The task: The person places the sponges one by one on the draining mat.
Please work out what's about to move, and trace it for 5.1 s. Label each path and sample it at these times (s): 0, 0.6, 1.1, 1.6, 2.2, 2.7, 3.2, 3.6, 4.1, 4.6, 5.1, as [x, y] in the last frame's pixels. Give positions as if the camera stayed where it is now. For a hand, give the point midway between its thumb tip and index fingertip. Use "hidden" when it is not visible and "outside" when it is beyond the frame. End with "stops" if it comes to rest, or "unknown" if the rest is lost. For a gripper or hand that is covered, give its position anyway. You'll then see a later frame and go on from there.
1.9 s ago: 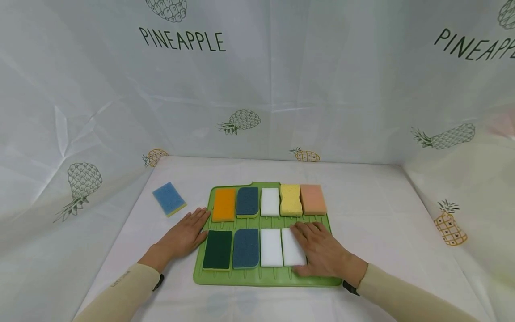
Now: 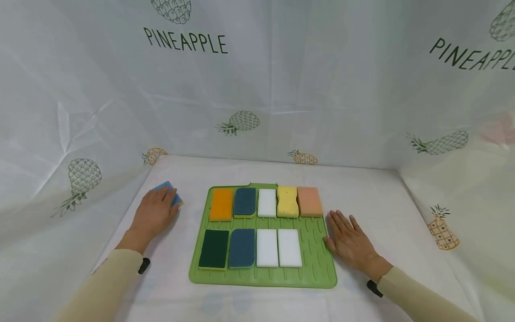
light blue and yellow sponge: [167, 196] [168, 197] [168, 197] [168, 197] [169, 195] [170, 196] [174, 193] [197, 185] [245, 196] [301, 232] [320, 246]
left hand: [173, 200] [160, 198] [162, 197] [161, 196] [160, 196] [160, 201] [165, 197] [188, 190] [239, 201] [297, 235] [317, 248]

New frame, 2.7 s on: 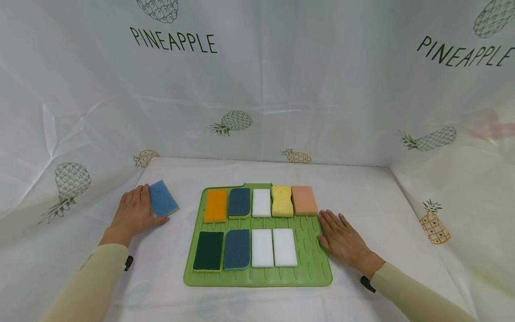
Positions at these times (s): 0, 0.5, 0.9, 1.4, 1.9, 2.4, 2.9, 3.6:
light blue and yellow sponge: [163, 199] [167, 195] [190, 187] [238, 197] [295, 231] [314, 244] stops
left hand: [153, 204] [157, 200] [181, 192] [233, 202] [292, 234] [312, 247] stops

